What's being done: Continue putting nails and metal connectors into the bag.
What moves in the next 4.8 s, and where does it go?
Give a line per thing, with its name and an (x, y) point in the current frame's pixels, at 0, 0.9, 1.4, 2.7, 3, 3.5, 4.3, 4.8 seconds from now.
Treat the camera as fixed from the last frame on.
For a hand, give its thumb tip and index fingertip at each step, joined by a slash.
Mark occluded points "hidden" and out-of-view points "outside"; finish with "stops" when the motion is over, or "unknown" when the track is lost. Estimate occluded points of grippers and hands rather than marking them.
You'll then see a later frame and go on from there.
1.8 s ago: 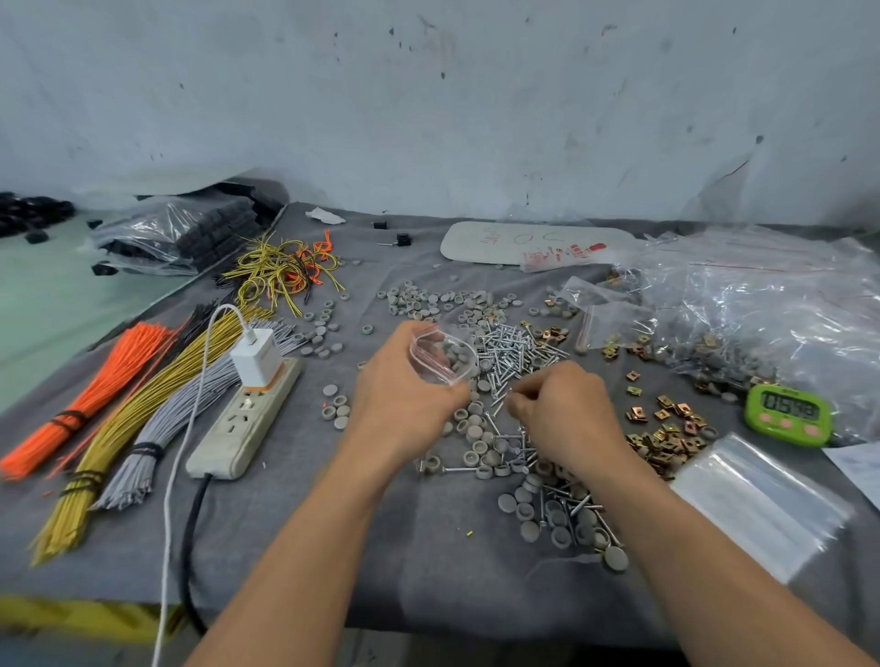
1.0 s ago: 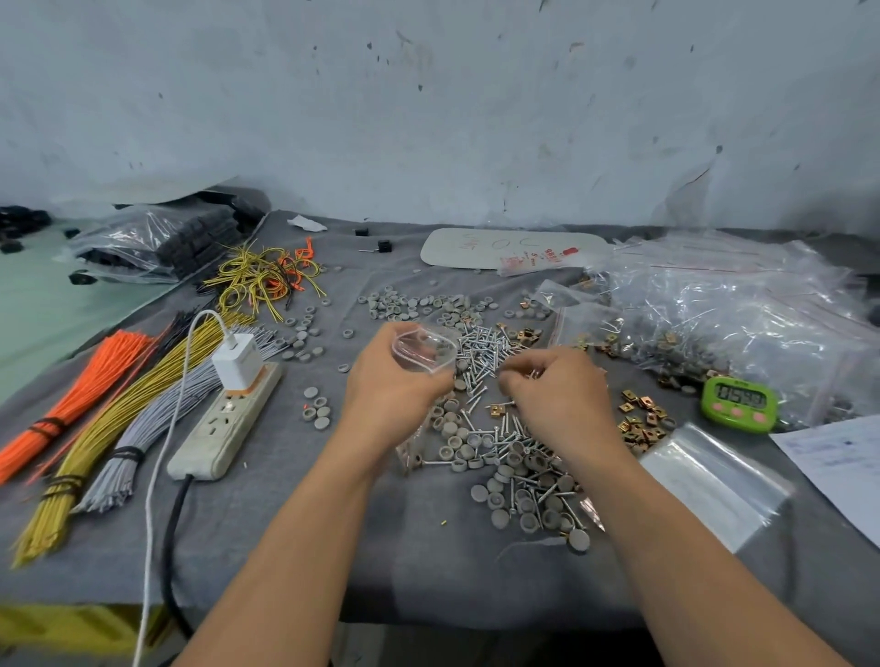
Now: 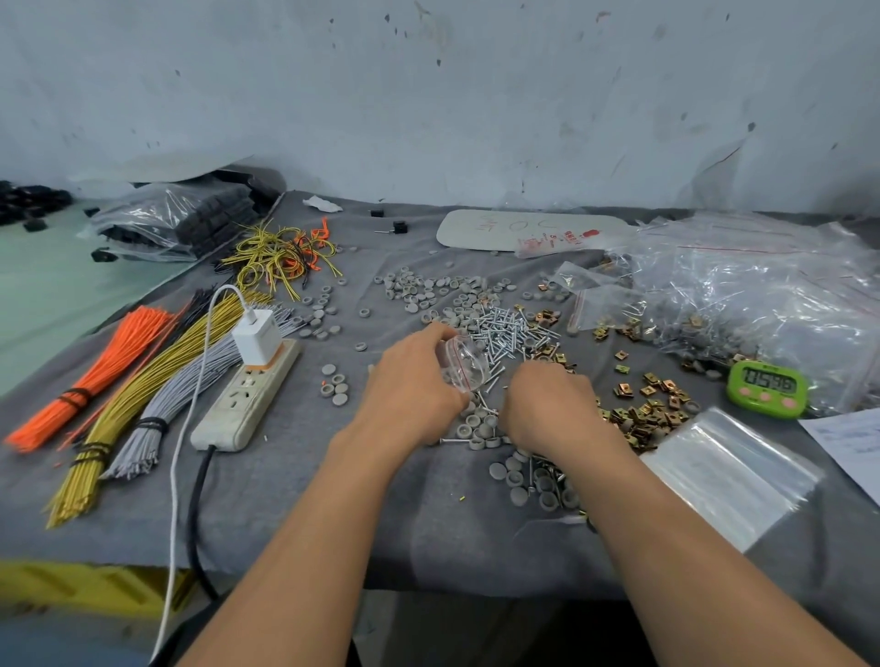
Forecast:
small clear zip bag: (462, 364) (460, 363) (450, 343) (445, 344) (460, 354) (467, 367) (436, 336) (453, 345)
left hand: (463, 393)/(458, 333) (487, 383)/(474, 342) (473, 363)/(453, 324) (460, 372)/(435, 287) (475, 385)/(464, 310) (465, 396)/(477, 352) (457, 372)/(419, 289) (475, 373)/(460, 331)
right hand: (513, 405)/(515, 391) (457, 351)/(445, 347) (508, 344)/(490, 346) (498, 389)/(494, 386) (478, 356)/(468, 354) (494, 338)/(481, 338) (486, 410)/(481, 406) (512, 412)/(510, 401)

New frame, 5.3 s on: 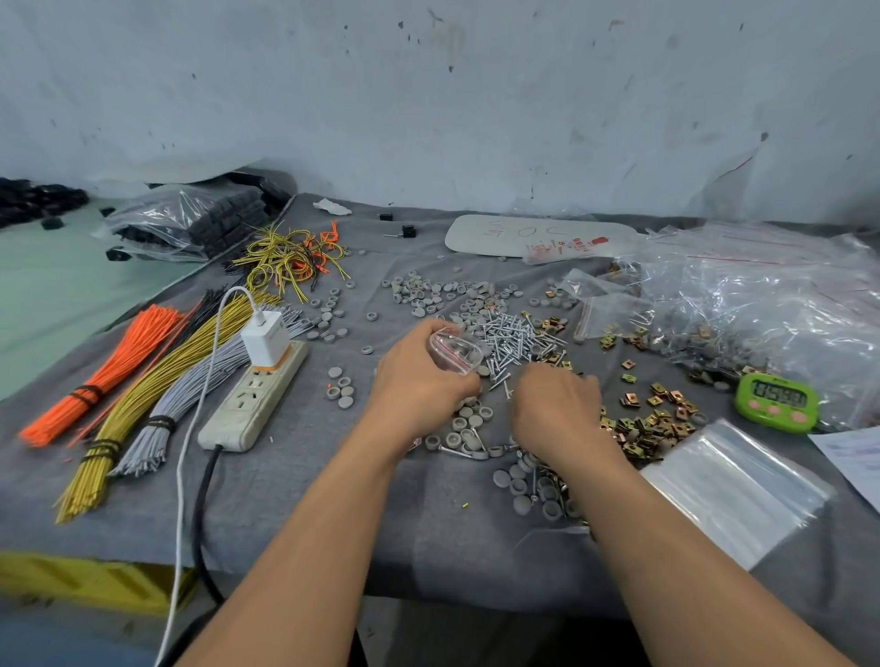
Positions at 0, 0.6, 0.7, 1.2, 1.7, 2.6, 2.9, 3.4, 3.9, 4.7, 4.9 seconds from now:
small clear zip bag: (454, 352) (464, 356) (442, 338) (402, 310) (457, 350) (442, 340) (454, 348) (398, 346) (415, 361) (417, 359) (436, 358)
left hand: (476, 382)/(464, 335) (483, 381)/(477, 345) (469, 360)/(453, 322) (428, 331)/(399, 289) (471, 373)/(465, 332) (469, 366)/(460, 321) (464, 379)/(472, 333) (406, 316)/(409, 287) (434, 396)/(436, 343) (439, 390)/(435, 338) (454, 389)/(453, 342)
right hand: (529, 405)/(522, 392) (496, 332)/(480, 319) (523, 327)/(506, 322) (493, 398)/(480, 401) (458, 342)/(439, 330) (477, 321)/(474, 314) (479, 324)/(462, 317) (510, 418)/(484, 416) (422, 339)/(416, 319) (469, 402)/(453, 399) (474, 336)/(466, 321)

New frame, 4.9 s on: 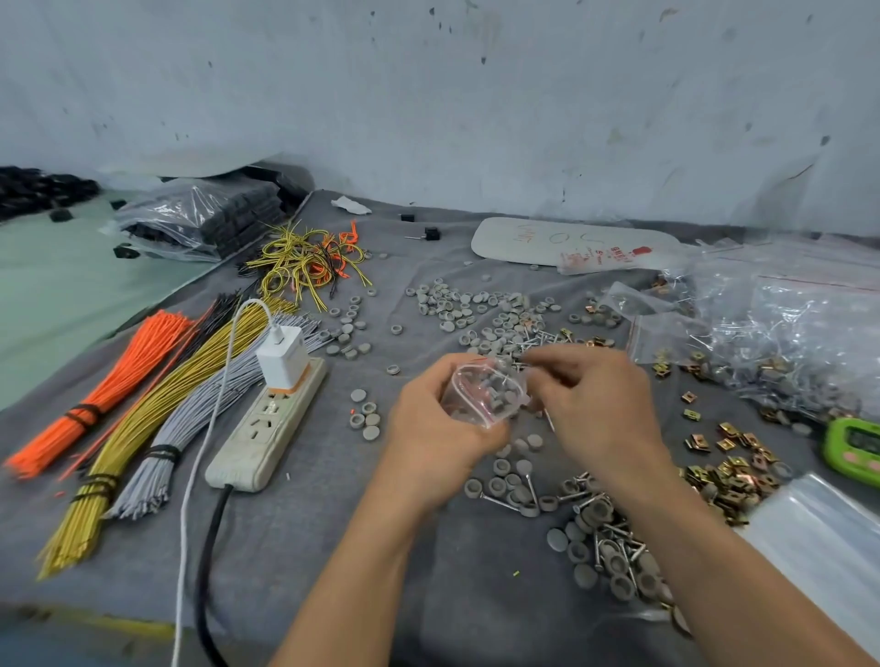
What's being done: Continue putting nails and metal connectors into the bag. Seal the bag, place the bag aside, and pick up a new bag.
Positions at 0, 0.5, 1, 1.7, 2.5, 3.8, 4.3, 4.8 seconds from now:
small clear zip bag: (483, 395) (491, 394) (445, 376) (492, 390) (487, 391) (558, 399) (572, 403) (572, 409)
left hand: (504, 433)/(504, 377) (518, 422)/(506, 373) (486, 392)/(466, 350) (520, 416)/(504, 360) (523, 424)/(502, 363) (543, 402)/(568, 329) (541, 349)/(541, 345) (540, 360)/(537, 359)
right hand: (524, 367)/(515, 350) (542, 338)/(531, 300) (535, 466)/(525, 457) (524, 364)/(517, 327) (500, 362)/(495, 344) (569, 378)/(605, 381) (617, 364)/(625, 355) (613, 372)/(623, 360)

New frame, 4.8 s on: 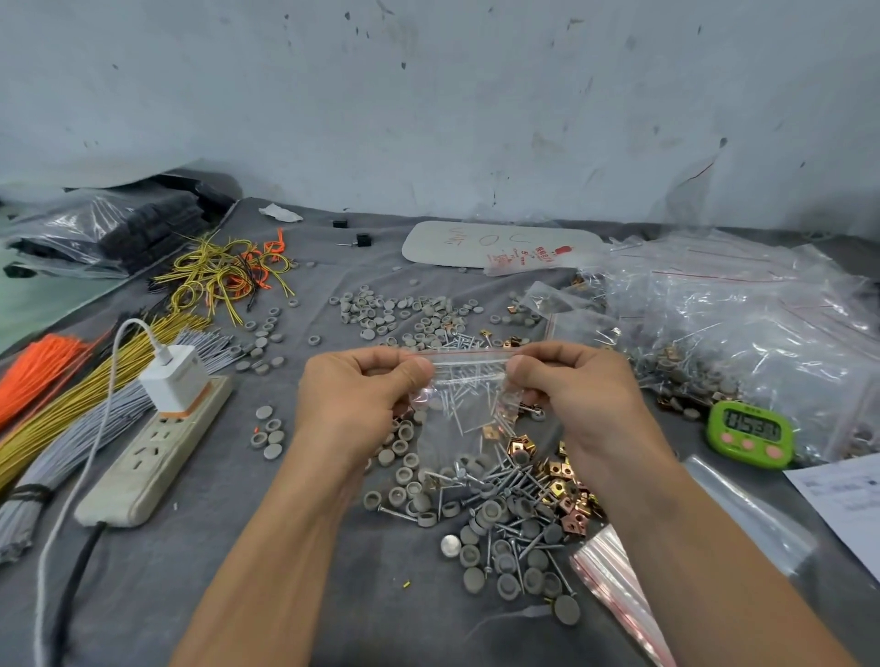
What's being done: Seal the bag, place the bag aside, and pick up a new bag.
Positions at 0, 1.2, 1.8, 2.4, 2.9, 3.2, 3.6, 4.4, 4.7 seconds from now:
small clear zip bag: (465, 413) (461, 427) (461, 420) (461, 404) (517, 331) (560, 347) (846, 400) stops
small clear zip bag: hidden hidden hidden hidden hidden hidden hidden (701, 579) (710, 558)
stack of empty clear zip bags: (708, 543) (708, 543) (708, 543) (708, 543) (708, 543) (708, 543) (708, 543) (708, 543) (761, 640)
left hand: (430, 366)/(425, 366) (461, 379)/(459, 373) (452, 368)/(453, 369) (426, 344)/(435, 360) (493, 356)/(495, 366) (547, 383)/(543, 390) (604, 375)/(564, 325) (707, 654)/(714, 549) (698, 558)/(690, 563)
right hand: (501, 374)/(508, 362) (468, 373)/(464, 372) (475, 372)/(476, 374) (498, 356)/(491, 365) (507, 381)/(494, 378) (543, 378)/(534, 389) (703, 332)/(781, 311) (697, 488)/(651, 481) (740, 525)/(700, 523)

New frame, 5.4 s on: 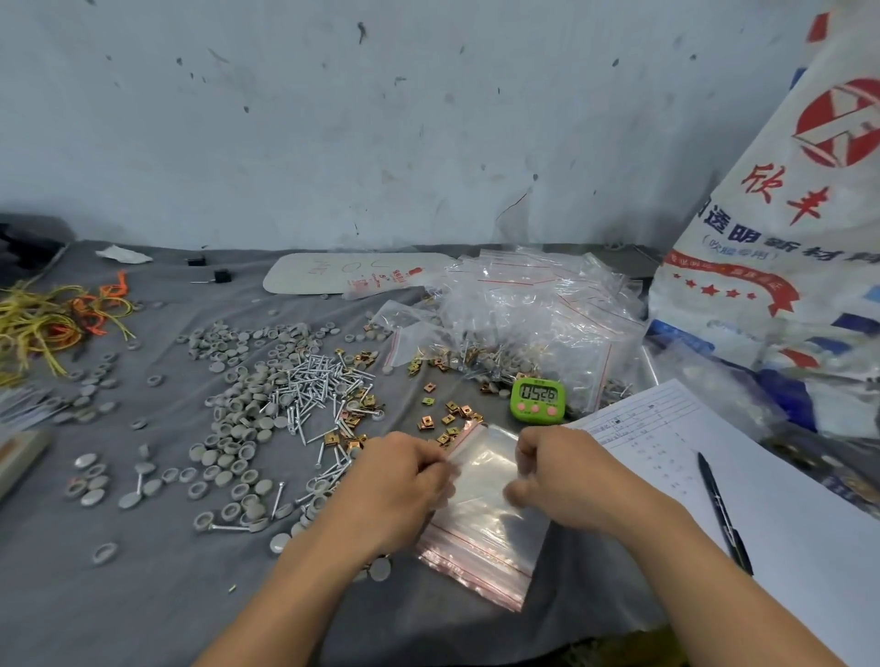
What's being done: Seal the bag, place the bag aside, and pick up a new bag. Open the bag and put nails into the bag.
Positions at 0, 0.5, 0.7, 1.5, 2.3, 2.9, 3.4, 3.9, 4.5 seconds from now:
small clear zip bag: (474, 474) (459, 466) (460, 479) (310, 340) (274, 350) (283, 359) (274, 361) (272, 363) (264, 356)
stack of empty clear zip bags: (488, 529) (496, 522) (495, 517) (498, 524) (507, 487) stops
green digital timer: (538, 400) (538, 400) (538, 400) (538, 400) (560, 411) stops
left hand: (453, 462)/(455, 495) (462, 449)/(456, 493) (457, 462)/(462, 467) (264, 346)/(280, 349) (229, 343)/(245, 344) (247, 345)/(258, 352) (237, 345)/(246, 343) (242, 344)/(250, 343) (228, 346)/(241, 348)
right hand: (506, 487)/(522, 474) (516, 477)/(506, 445) (491, 423)/(503, 384) (481, 506)/(486, 495) (459, 393)/(459, 359) (445, 388)/(420, 357) (431, 385)/(385, 374) (471, 398)/(445, 404) (413, 360)/(390, 343)

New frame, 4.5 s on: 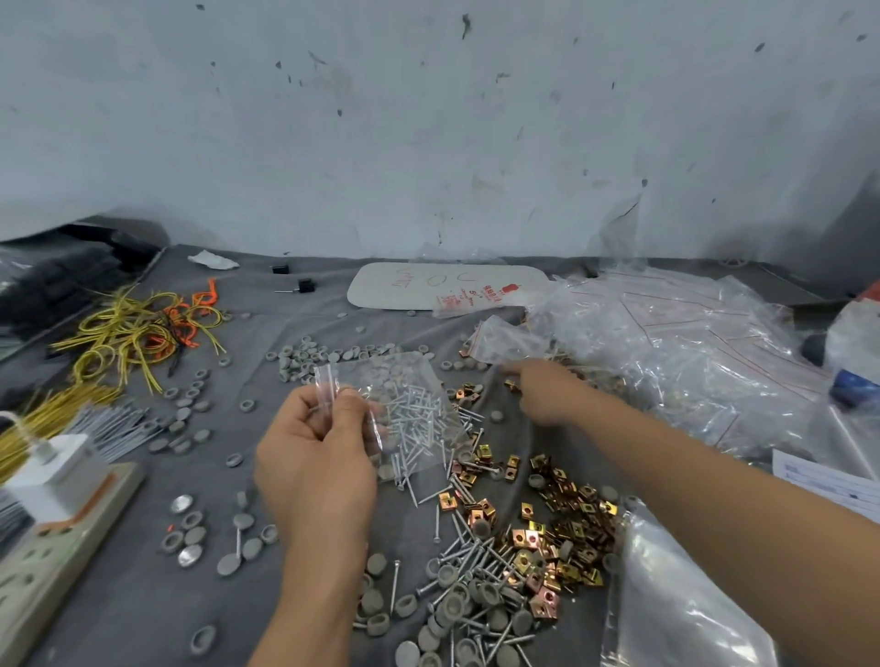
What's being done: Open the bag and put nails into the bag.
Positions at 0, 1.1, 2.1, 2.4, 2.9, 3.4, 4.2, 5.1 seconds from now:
small clear zip bag: (385, 406) (333, 450) (409, 561) (430, 575) (466, 578) (467, 561) (454, 540) (500, 509)
left hand: (344, 391)/(362, 398) (302, 428)/(339, 421) (439, 520)/(425, 516) (453, 536)/(429, 543) (500, 531)/(481, 543) (440, 511)/(437, 543) (413, 500)/(417, 509) (502, 544)/(532, 488)
right hand: (526, 400)/(495, 376) (397, 478)/(388, 478) (410, 489)/(395, 526) (430, 494)/(435, 539) (469, 487)/(471, 538) (481, 469)/(482, 509) (483, 495)/(497, 529) (501, 524)/(481, 526)

